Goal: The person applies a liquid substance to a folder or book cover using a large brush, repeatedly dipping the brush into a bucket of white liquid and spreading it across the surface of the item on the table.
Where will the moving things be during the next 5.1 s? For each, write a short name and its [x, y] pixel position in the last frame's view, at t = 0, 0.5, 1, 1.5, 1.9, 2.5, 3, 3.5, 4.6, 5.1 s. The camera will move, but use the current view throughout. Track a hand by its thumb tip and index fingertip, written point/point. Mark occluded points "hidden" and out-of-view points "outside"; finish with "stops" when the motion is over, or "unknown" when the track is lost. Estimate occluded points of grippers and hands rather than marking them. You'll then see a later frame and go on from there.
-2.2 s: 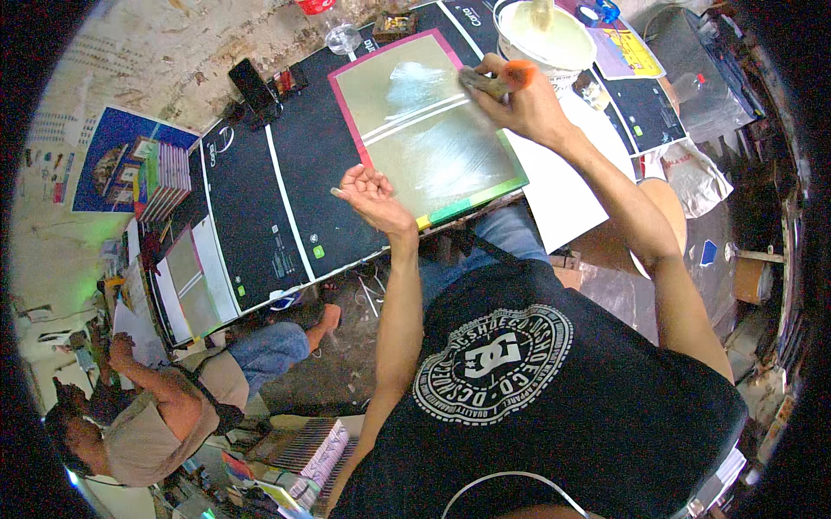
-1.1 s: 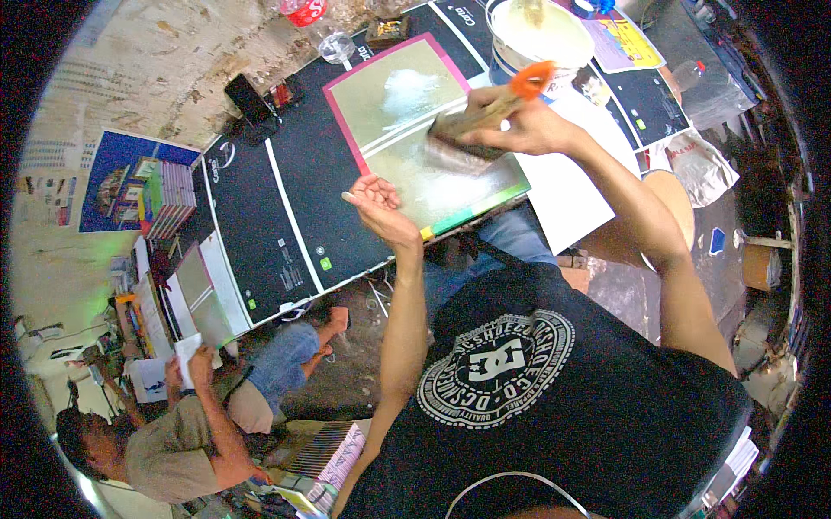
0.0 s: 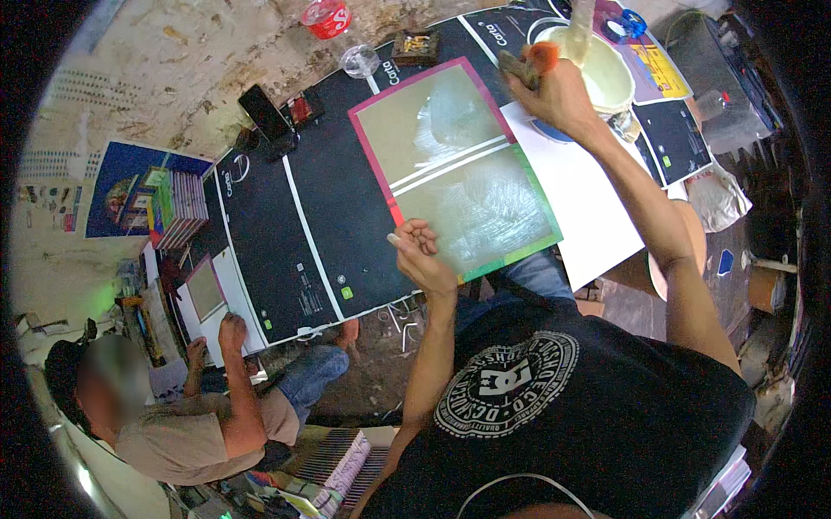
wide brush with orange-tipped handle: [526, 69] [570, 105] [586, 142] [579, 175] [558, 214] [526, 230] [478, 93] [435, 91] [351, 108] [400, 69]
left hand: [390, 239]/[425, 226] [383, 237]/[419, 221] [377, 237]/[413, 221] [372, 241]/[409, 221] [371, 240]/[410, 222] [372, 242]/[408, 221] [382, 238]/[418, 223] [398, 249]/[431, 231] [398, 254]/[432, 238] [392, 251]/[428, 235]
right hand: [511, 89]/[525, 83] [544, 110]/[557, 103] [562, 141]/[573, 128] [552, 175]/[562, 144] [548, 220]/[546, 193] [516, 233]/[516, 203] [482, 110]/[475, 92] [451, 107]/[434, 106] [367, 116]/[363, 109] [412, 85]/[402, 83]

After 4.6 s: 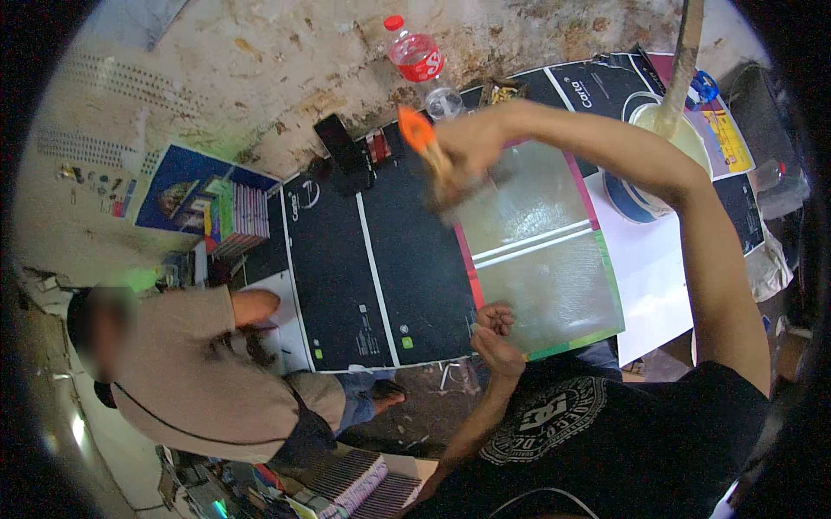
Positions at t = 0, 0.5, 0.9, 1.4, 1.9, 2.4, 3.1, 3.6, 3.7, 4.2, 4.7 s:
wide brush with orange-tipped handle: [441, 169] [494, 133] [545, 102] [569, 116] [543, 155] [441, 147] [468, 204] [444, 252] [444, 315] [506, 288] [504, 257]
left hand: [473, 328]/[504, 311] [466, 323]/[501, 308] [464, 315]/[498, 305] [465, 304]/[498, 297] [474, 300]/[506, 292] [484, 306]/[513, 300] [506, 111]/[494, 153] [523, 120]/[508, 122] [523, 122]/[509, 124] stops
right hand: [458, 181]/[453, 170] [506, 153]/[494, 148] [537, 122]/[528, 107] [560, 135]/[567, 118] [552, 179]/[545, 167] [452, 157]/[438, 159] [481, 214]/[458, 202] [460, 250]/[431, 235] [467, 303]/[438, 287] [501, 295]/[487, 279] [514, 276]/[497, 254]

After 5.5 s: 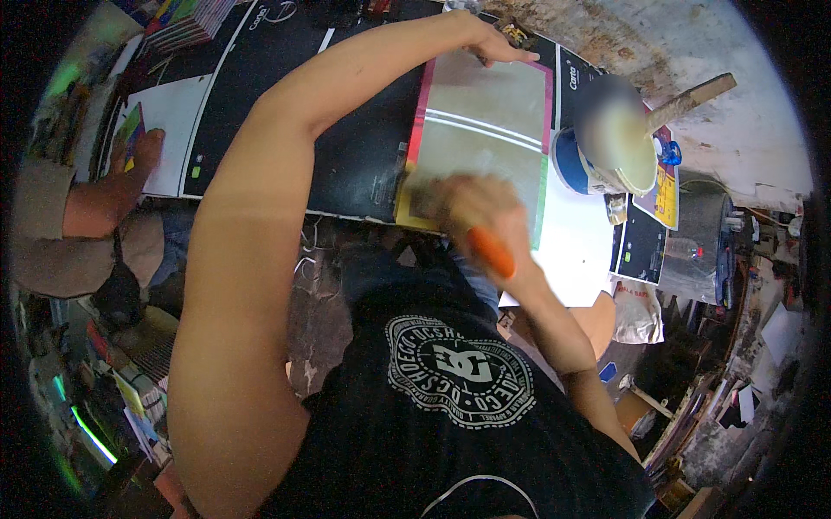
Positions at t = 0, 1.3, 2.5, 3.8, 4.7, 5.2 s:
wide brush with orange-tipped handle: [452, 223] [446, 274] [427, 229] [525, 218] [667, 184] [516, 109]
left hand: [537, 67]/[496, 53] [536, 56]/[480, 61] [537, 52]/[492, 50] [508, 55]/[490, 44] [436, 119]/[427, 86] [437, 195]/[419, 145]
right hand: [450, 219]/[439, 194] [443, 276]/[436, 256] [442, 224]/[416, 201] [535, 231]/[528, 219] [673, 189]/[678, 180] [513, 100]/[517, 114]

